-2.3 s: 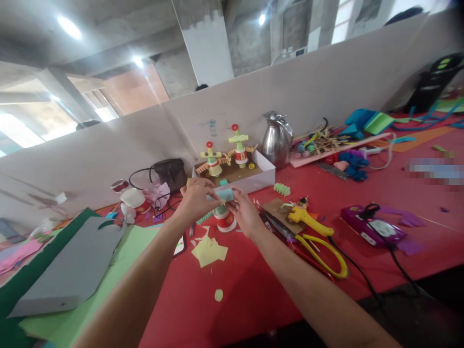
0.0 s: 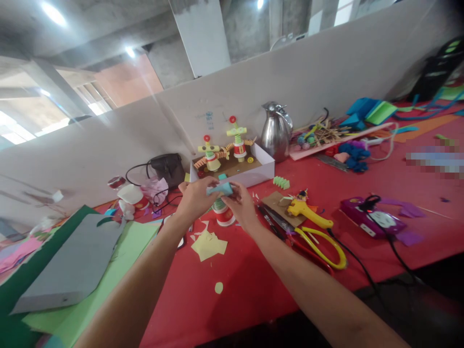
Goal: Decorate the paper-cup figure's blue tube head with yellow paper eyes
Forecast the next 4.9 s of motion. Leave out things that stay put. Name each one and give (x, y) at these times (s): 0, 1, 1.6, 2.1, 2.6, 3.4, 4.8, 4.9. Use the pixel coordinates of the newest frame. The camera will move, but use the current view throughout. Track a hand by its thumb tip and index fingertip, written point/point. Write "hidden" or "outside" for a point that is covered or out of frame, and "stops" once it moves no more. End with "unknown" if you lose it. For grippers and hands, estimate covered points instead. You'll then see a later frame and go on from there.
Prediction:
yellow hot glue gun: (304, 210) (304, 210) (304, 210) (304, 210) (304, 210) (304, 210) (311, 198) (314, 195)
small yellow paper circle: hidden hidden hidden hidden hidden (248, 260) (251, 267) (250, 269)
left hand: (218, 192)/(220, 185) (193, 206)/(187, 199) (202, 201)/(194, 191) (202, 200)/(195, 190) (202, 200)/(198, 192) (249, 266)/(249, 264) (246, 267)/(247, 262) (245, 267)/(246, 260)
right hand: (222, 196)/(228, 183) (225, 198)/(231, 181) (219, 195)/(225, 178) (220, 191)/(223, 179) (221, 191)/(221, 190) (245, 260)/(246, 256) (315, 209)/(315, 199) (313, 208)/(313, 200)

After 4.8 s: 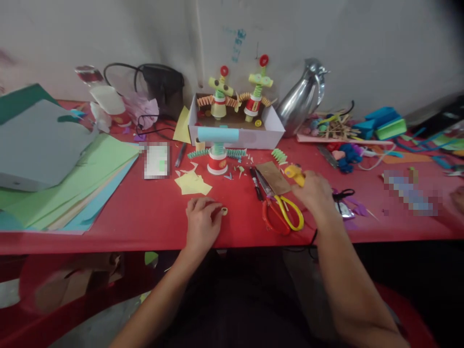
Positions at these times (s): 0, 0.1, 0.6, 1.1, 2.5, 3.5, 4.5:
yellow hot glue gun: (297, 175) (303, 172) (260, 197) (259, 200) (252, 215) (249, 208) (245, 211)
left hand: (221, 209)/(223, 206) (221, 209)/(223, 204) (129, 173)/(136, 177) (151, 181)/(150, 173) (159, 181)/(158, 177) (159, 181)/(159, 177) (159, 177)/(158, 173)
right hand: (296, 185)/(300, 177) (297, 182)/(300, 176) (249, 205)/(251, 216) (248, 208)/(249, 222) (244, 223)/(250, 235) (239, 218)/(245, 227) (236, 220)/(236, 221)

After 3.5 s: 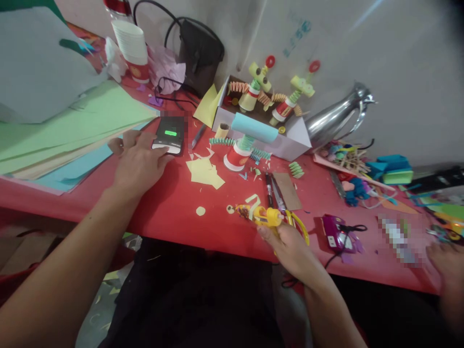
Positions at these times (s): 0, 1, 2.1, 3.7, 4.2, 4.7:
yellow hot glue gun: (265, 217) (266, 220) (267, 221) (297, 192) hidden hidden
small yellow paper circle: (231, 209) (231, 209) (231, 209) (232, 168) (249, 161) (257, 158)
left hand: (169, 157)/(169, 152) (174, 154)/(172, 148) (229, 221)/(229, 193) (223, 170)/(227, 170) (237, 159)/(231, 150) (226, 155)/(224, 151)
right hand: (256, 226)/(256, 236) (256, 228)/(248, 227) (257, 230)/(248, 221) (291, 196)/(297, 194) (290, 145)/(277, 152) (277, 151)/(272, 157)

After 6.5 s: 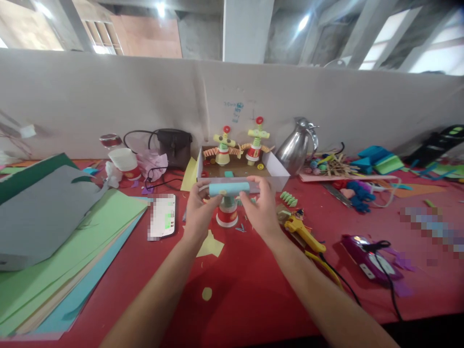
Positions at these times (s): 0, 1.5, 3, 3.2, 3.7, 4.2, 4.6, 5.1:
yellow hot glue gun: (300, 231) (300, 231) (300, 231) (300, 231) (300, 231) (300, 223) (318, 229) (279, 284)
small yellow paper circle: (207, 294) (207, 294) (237, 285) (241, 275) (239, 276) stops
left hand: (224, 194)/(211, 183) (222, 199)/(207, 181) (236, 281)/(232, 274) (235, 269)/(236, 265) (237, 277)/(234, 273) (233, 276)/(235, 277) (233, 274)/(238, 268) (229, 300)/(236, 284)
right hand: (245, 193)/(247, 181) (245, 195)/(245, 184) (262, 296)/(255, 305) (261, 295)/(255, 295) (303, 255)/(297, 243) (308, 237)/(306, 224) (315, 245)/(310, 236) (284, 304)/(287, 316)

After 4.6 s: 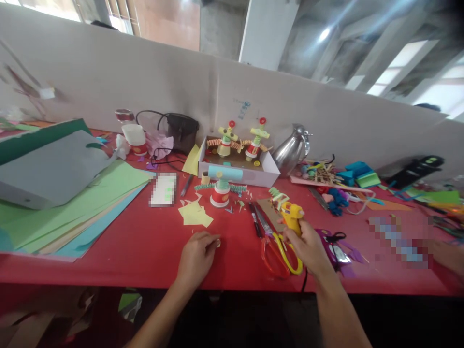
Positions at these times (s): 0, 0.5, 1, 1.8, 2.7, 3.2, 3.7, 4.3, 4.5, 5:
yellow hot glue gun: (290, 214) (250, 246) (240, 245) (238, 241) (238, 240) (238, 238) (237, 238) (239, 241) (252, 232) (293, 217)
left hand: (217, 240)/(222, 237) (210, 258)/(217, 248) (212, 259)/(218, 253) (213, 258)/(216, 254) (213, 258)/(217, 254) (212, 257)/(217, 255) (212, 258)/(217, 254) (212, 258)/(217, 254) (213, 255)/(217, 252) (221, 239)/(223, 238)
right hand: (285, 225)/(283, 219) (251, 257)/(252, 270) (241, 255)/(248, 269) (238, 251)/(240, 257) (235, 250)/(241, 255) (234, 248)/(241, 252) (235, 247)/(243, 253) (236, 249)/(242, 254) (249, 240)/(255, 251) (286, 223)/(286, 229)

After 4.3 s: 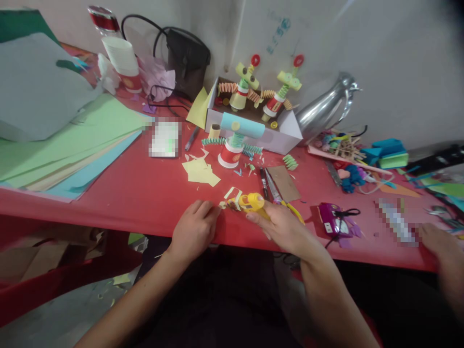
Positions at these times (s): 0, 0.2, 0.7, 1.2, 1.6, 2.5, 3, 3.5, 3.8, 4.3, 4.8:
yellow hot glue gun: (249, 203) (265, 195) (312, 186) (294, 189) (283, 193) (285, 187) (304, 185) (273, 202) (271, 201) (274, 203) (281, 206)
small yellow paper circle: (223, 205) (223, 205) (223, 205) (236, 195) (238, 184) (233, 173) (234, 196) (226, 198) (226, 198) (226, 198) (226, 206)
left hand: (214, 215)/(220, 212) (216, 213)/(220, 210) (225, 198)/(227, 198) (233, 195)/(229, 203) (231, 188)/(230, 190) (230, 175)/(227, 180) (229, 192)/(227, 200) (216, 205)/(222, 202) (216, 212)/(220, 210) (226, 201)/(224, 200) (226, 196)/(225, 199)
right hand: (245, 210)/(248, 216) (262, 204)/(262, 215) (303, 191)/(297, 197) (288, 193)/(296, 193) (282, 198)/(289, 192) (285, 192)/(291, 187) (294, 192)/(288, 193) (271, 210)/(266, 225) (267, 209)/(263, 225) (270, 209)/(266, 225) (277, 212)/(271, 229)

